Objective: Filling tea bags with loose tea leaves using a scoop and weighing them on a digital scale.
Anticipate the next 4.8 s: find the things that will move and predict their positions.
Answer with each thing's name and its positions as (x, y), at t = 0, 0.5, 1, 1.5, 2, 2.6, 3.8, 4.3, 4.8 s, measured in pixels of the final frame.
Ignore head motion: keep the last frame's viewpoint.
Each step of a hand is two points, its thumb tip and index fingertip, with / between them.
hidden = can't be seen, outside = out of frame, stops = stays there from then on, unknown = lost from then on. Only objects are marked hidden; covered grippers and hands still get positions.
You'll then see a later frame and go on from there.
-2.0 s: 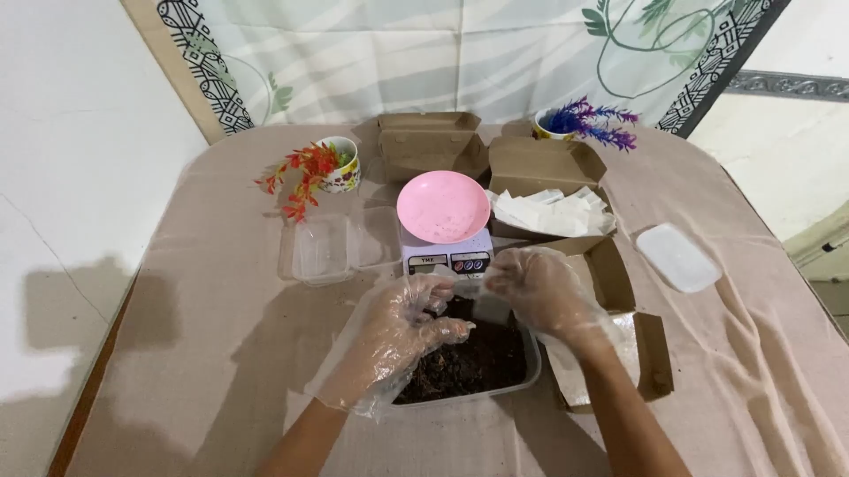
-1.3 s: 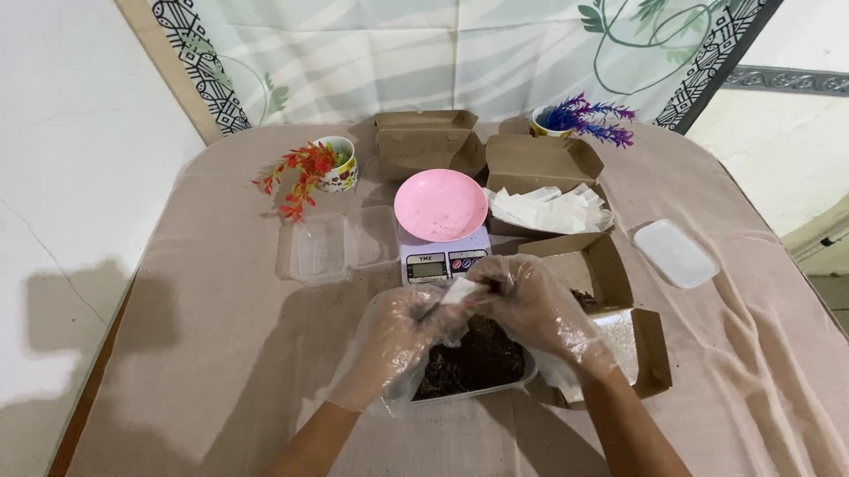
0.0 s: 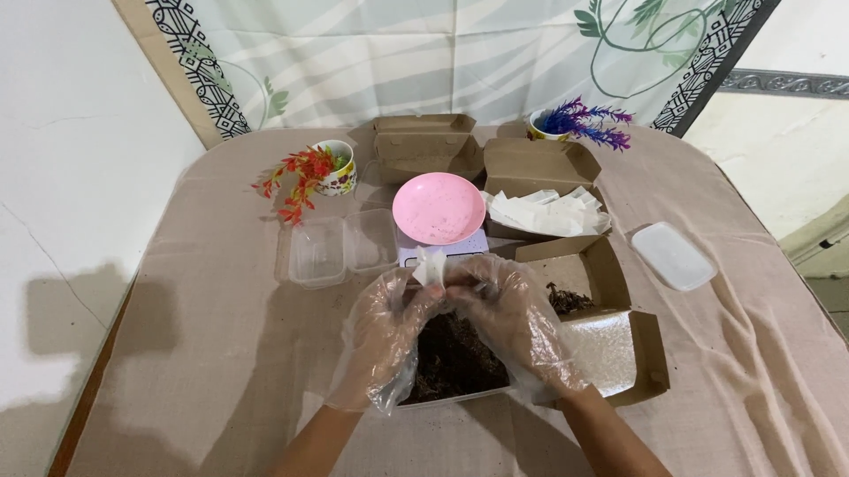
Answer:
filled white tea bag: (430, 270) (437, 270) (435, 282) (435, 286) (441, 283) (450, 263) (461, 289) (451, 289) (413, 197)
left hand: (457, 283)/(438, 274) (441, 273)/(425, 275) (456, 298)/(437, 281) (441, 294)/(444, 268) (446, 295)/(447, 271) (442, 291)/(445, 270) (454, 321)/(457, 316) (429, 278)/(426, 273) (361, 171)/(382, 200)
right hand: (443, 287)/(438, 283) (448, 276)/(450, 265) (446, 275)/(445, 273) (462, 278)/(459, 258) (470, 267)/(464, 265) (446, 279)/(435, 255) (491, 261)/(487, 261) (473, 279)/(466, 273) (421, 186)/(421, 179)

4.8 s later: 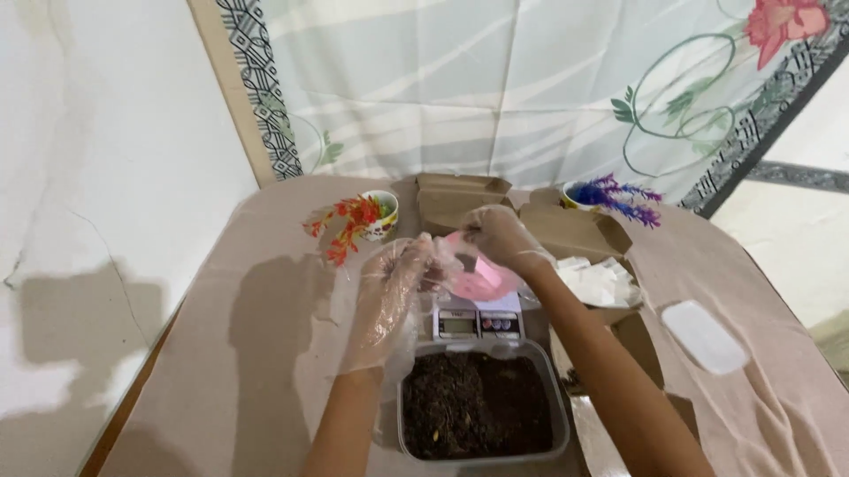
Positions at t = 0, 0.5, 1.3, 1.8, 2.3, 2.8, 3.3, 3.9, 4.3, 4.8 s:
empty white tea bag: hidden hidden hidden hidden hidden hidden hidden hidden (565, 253) (570, 279)
left hand: (431, 234)/(443, 259) (443, 254)/(438, 266) (471, 280)/(467, 287) (492, 296)/(493, 307) (518, 370)/(528, 369) (510, 358)/(521, 365) (486, 308)/(495, 312) (490, 322)/(489, 308) (487, 320)/(488, 308) (523, 330)/(515, 303)
right hand: (463, 243)/(463, 236) (476, 227)/(470, 224) (504, 308)/(483, 312) (555, 250)/(497, 242) (580, 269)/(523, 224) (521, 284)/(507, 274) (522, 344)/(524, 344) (530, 288)/(540, 278) (553, 260)/(557, 252) (555, 248)/(565, 243)

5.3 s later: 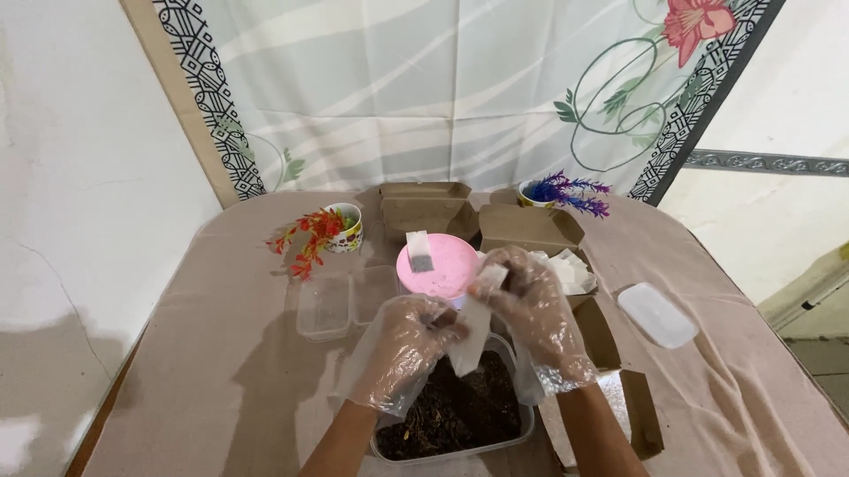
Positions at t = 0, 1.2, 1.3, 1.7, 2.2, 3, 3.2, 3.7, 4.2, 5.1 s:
empty white tea bag: (474, 319) (457, 298) (453, 303) (464, 320) (448, 306) (454, 310) (448, 304) (473, 322) (457, 308) (472, 298)
left hand: (467, 324)/(461, 318) (459, 288)/(444, 312) (460, 279)/(445, 312) (457, 305)/(443, 321) (447, 286)/(431, 314) (463, 284)/(454, 307) (449, 281)/(437, 315) (473, 294)/(458, 320) (439, 289)/(440, 299) (468, 307)/(475, 313)
right hand: (465, 294)/(478, 277) (453, 349)/(456, 347) (460, 376)/(463, 369) (454, 320)/(462, 326) (451, 355)/(458, 341) (458, 383)/(456, 371) (468, 348)/(461, 340) (463, 314)/(466, 309) (464, 309)/(450, 300) (474, 293)/(478, 300)

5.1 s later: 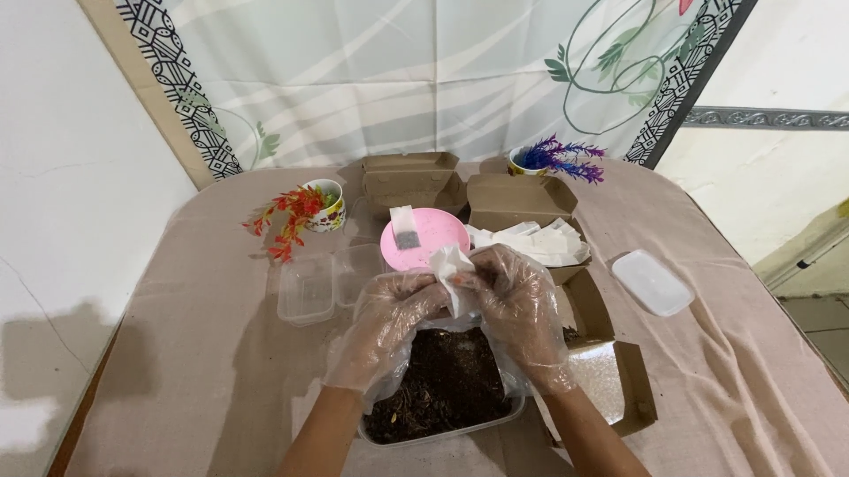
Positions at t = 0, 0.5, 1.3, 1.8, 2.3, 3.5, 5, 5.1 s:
empty white tea bag: (454, 278) (453, 280) (455, 312) (460, 300) (455, 281) (453, 271) (448, 282) (447, 284)
left hand: (448, 289)/(456, 295) (452, 274)/(444, 303) (450, 291)/(453, 302) (454, 305)/(455, 298) (463, 291)/(449, 275) (451, 284)/(438, 284) (444, 275)/(440, 290) (445, 282)/(434, 291)
right hand: (456, 273)/(461, 280) (449, 278)/(458, 280) (468, 294)/(465, 286) (473, 280)/(470, 280) (452, 279)/(454, 285) (444, 284)/(442, 277) (461, 273)/(452, 294) (454, 276)/(449, 283)

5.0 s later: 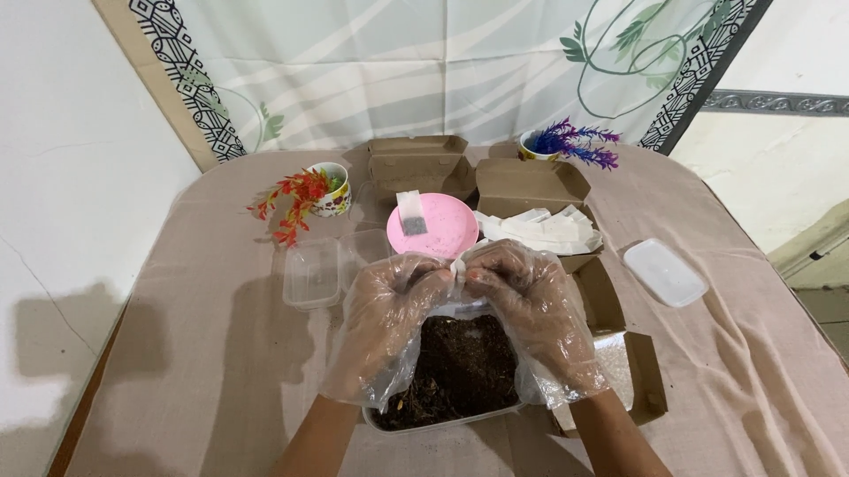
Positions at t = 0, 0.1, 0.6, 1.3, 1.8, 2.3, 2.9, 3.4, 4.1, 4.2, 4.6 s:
empty white tea bag: (459, 272) (458, 273) (457, 273) (462, 270) (458, 271) (455, 293) (464, 329) (450, 310) (465, 285) (463, 284) (470, 270)
left hand: (455, 265)/(450, 279) (455, 272)/(444, 281) (451, 271)/(444, 272) (459, 269)/(450, 270) (468, 269)/(447, 303) (443, 279)/(438, 292) (440, 296)/(450, 304) (448, 286)/(442, 276) (453, 287)/(443, 269) (453, 288)/(445, 270) (459, 296)/(457, 286)
right hand: (473, 263)/(462, 284) (465, 265)/(460, 272) (459, 271)/(455, 258) (472, 275)/(485, 267) (454, 278)/(456, 277) (479, 274)/(467, 263) (459, 302)/(455, 291) (460, 291)/(460, 292) (459, 299)/(464, 294) (463, 293)/(469, 290) (453, 304)/(467, 295)

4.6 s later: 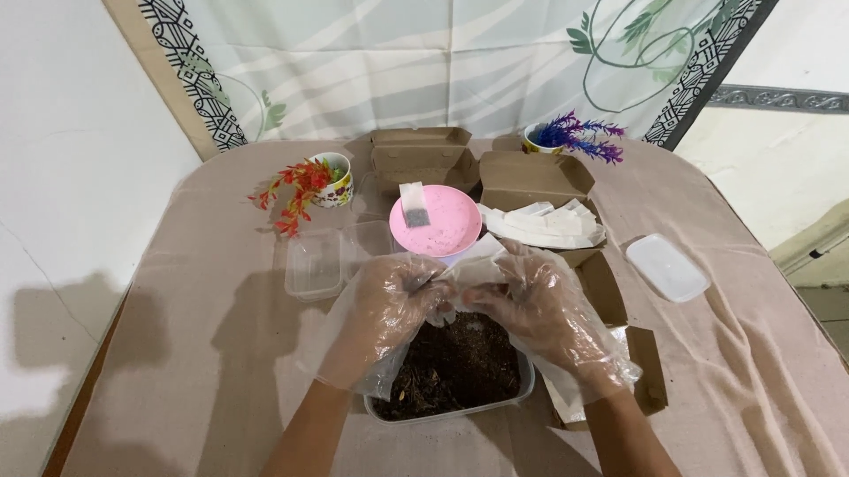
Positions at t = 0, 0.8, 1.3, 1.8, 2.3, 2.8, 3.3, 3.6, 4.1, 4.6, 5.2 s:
empty white tea bag: (475, 264) (463, 253) (462, 251) (445, 238) (440, 235) (445, 234) (443, 241) (440, 262) (444, 287) (456, 304) (456, 313)
left hand: (463, 290)/(461, 281) (422, 293)/(419, 250) (411, 257)/(443, 247) (428, 240)/(429, 246) (420, 242)/(418, 245) (422, 240)/(421, 244) (427, 244)/(425, 249) (425, 258)/(426, 269) (435, 278)/(430, 298) (443, 291)/(442, 311) (457, 300)/(455, 312)
right hand: (457, 297)/(472, 289) (498, 277)/(498, 263) (488, 276)/(488, 250) (508, 302)/(473, 286) (468, 341)/(461, 330) (463, 348)/(451, 337) (452, 341)/(447, 333) (459, 348)/(451, 345) (479, 329)/(474, 321) (470, 315)/(469, 301) (483, 321)/(474, 312)

